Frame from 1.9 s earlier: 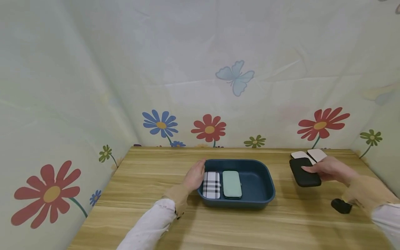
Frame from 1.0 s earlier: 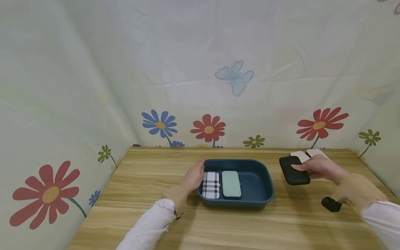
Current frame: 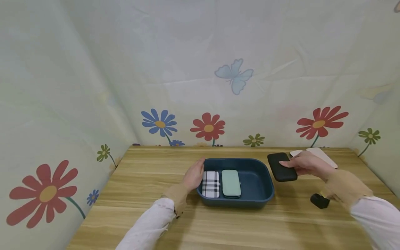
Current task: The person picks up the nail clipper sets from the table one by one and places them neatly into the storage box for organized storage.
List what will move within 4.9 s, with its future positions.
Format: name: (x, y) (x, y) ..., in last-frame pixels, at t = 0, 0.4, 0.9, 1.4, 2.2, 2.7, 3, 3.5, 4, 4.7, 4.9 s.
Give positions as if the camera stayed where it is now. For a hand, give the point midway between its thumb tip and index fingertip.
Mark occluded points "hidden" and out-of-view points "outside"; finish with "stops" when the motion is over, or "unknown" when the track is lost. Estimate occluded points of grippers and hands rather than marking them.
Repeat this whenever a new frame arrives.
black nail clipper case: (282, 167) (275, 167) (270, 168) (265, 170) (258, 172) (255, 175) (254, 177) (252, 178) stops
right hand: (282, 163) (277, 163) (270, 166) (265, 167) (258, 170) (255, 172) stops

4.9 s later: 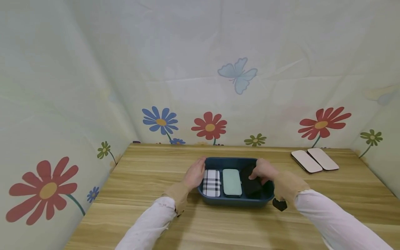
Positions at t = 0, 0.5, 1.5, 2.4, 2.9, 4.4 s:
right hand: (254, 174) (255, 176) (256, 178) (256, 178) (255, 177) (268, 157)

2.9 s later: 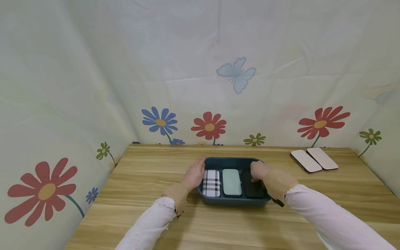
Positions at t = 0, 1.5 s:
right hand: (255, 177) (268, 157)

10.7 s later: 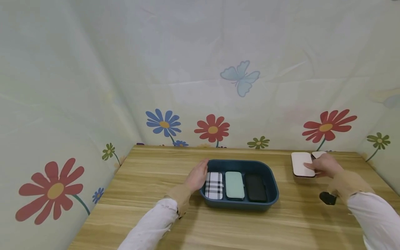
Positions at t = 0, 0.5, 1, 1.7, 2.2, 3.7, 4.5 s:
pale pink nail clipper case: (303, 165) (296, 161) (290, 159) (278, 159) (265, 160) (242, 169) (232, 173)
right hand: (307, 164) (299, 160) (295, 158) (281, 158) (269, 160) (246, 167) (237, 170)

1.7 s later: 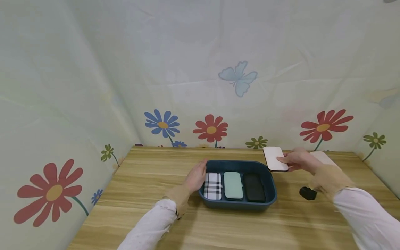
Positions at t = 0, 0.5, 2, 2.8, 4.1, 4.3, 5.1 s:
pale pink nail clipper case: (276, 159) (264, 160) (241, 169) (231, 173) (219, 179) (218, 179) (215, 181)
right hand: (279, 158) (267, 160) (244, 167) (236, 170) (224, 178) (223, 178) (221, 179)

